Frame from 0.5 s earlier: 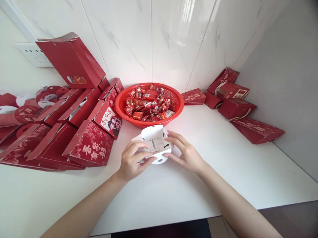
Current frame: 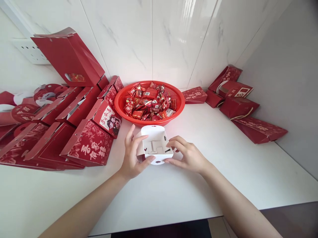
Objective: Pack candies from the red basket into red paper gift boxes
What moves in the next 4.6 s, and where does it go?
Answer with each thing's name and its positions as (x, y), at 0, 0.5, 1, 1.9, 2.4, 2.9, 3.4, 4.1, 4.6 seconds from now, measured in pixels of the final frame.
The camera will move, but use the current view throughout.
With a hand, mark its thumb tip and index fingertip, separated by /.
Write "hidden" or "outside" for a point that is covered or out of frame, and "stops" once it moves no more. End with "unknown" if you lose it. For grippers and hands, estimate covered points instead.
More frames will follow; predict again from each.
red gift box with white interior: (157, 146) (164, 155) (165, 155) (165, 156) (165, 155) (160, 161) stops
left hand: (155, 156)/(148, 137) (160, 173)/(150, 134) (162, 171)/(155, 138) (162, 171)/(150, 136) (161, 171)/(152, 136) (136, 137)/(140, 131) (164, 203)/(177, 218) (168, 204)/(179, 216) (158, 192)/(164, 210)
right hand: (167, 161)/(167, 149) (173, 154)/(166, 142) (175, 142)/(169, 137) (173, 143)/(167, 138) (173, 142)/(167, 137) (187, 130)/(181, 125) (192, 198)/(179, 192) (192, 192)/(180, 205) (183, 190)/(175, 213)

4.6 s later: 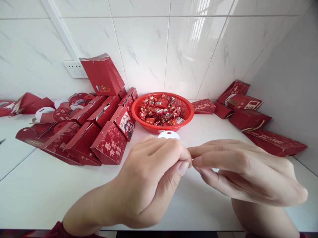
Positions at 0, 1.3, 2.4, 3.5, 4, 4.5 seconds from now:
left hand: (181, 162)/(186, 175) (181, 160)/(183, 173) (187, 169)/(193, 180) (197, 182)/(191, 200) (194, 166)/(196, 184) (182, 151)/(211, 144)
right hand: (199, 164)/(194, 176) (199, 158)/(196, 169) unknown

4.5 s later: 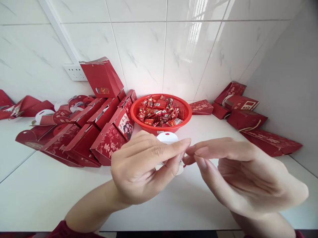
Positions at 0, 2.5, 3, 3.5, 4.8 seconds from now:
red gift box with white interior: (167, 140) (167, 140) (167, 140) (167, 140) (165, 150)

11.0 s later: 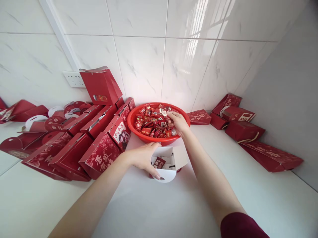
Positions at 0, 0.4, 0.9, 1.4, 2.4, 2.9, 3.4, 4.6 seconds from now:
bright orange-red candy packet: hidden hidden hidden hidden (167, 151) (163, 162) stops
left hand: (159, 181)/(163, 150) (159, 181)/(163, 150) (158, 181)/(163, 151) (158, 179)/(163, 151) (161, 181)/(164, 148) (161, 180)/(164, 150) (160, 180)/(166, 147) (141, 135)/(146, 136)
right hand: (166, 112)/(167, 117) (167, 115)/(165, 115) (159, 135)/(161, 134) (161, 130)/(159, 130) (166, 134)/(161, 133) unknown

